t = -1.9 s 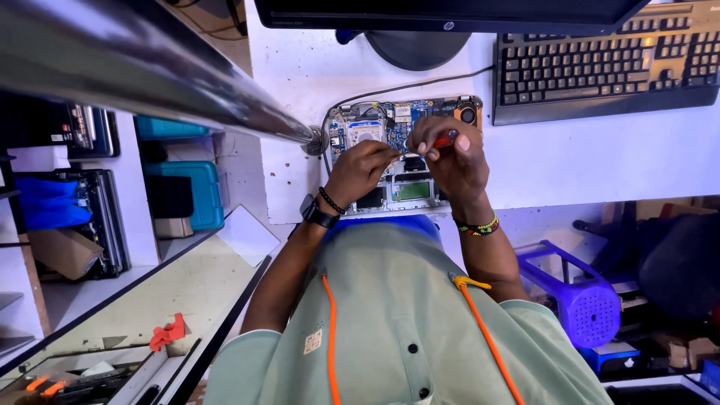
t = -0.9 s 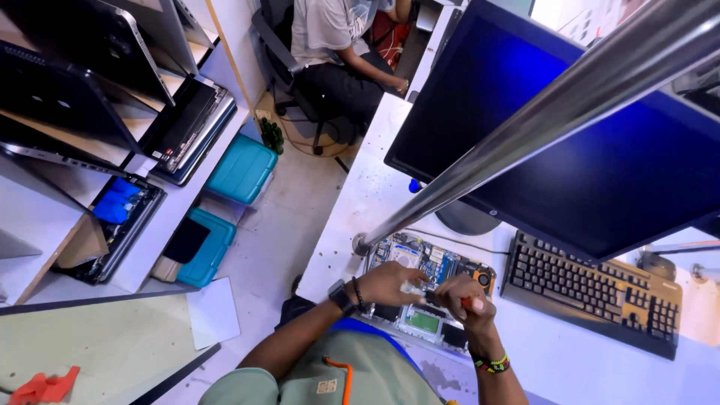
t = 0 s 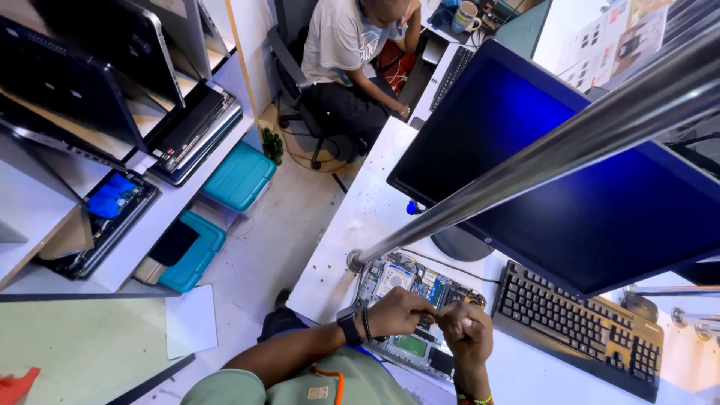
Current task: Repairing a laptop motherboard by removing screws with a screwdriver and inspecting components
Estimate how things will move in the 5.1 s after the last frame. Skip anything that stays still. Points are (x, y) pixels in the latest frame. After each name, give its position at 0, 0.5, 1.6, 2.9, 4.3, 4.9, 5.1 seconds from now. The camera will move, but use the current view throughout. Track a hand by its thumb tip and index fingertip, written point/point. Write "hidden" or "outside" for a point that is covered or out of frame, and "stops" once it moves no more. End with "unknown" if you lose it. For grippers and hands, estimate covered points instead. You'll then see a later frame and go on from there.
red-handled screwdriver: (457, 323) (459, 306) hidden hidden (456, 308) (466, 305) (456, 309)
left hand: (426, 313)/(438, 315) (447, 324)/(449, 310) (449, 327)/(461, 316) (458, 339)/(471, 318) (449, 317)/(456, 310) (412, 303)/(417, 299) (409, 305)/(404, 306)
right hand: (462, 321)/(459, 334) (463, 314)/(442, 300) (480, 336)/(456, 330) (468, 331)/(453, 321) (475, 326)/(450, 319) (465, 308)/(471, 283) (444, 316)/(451, 299)

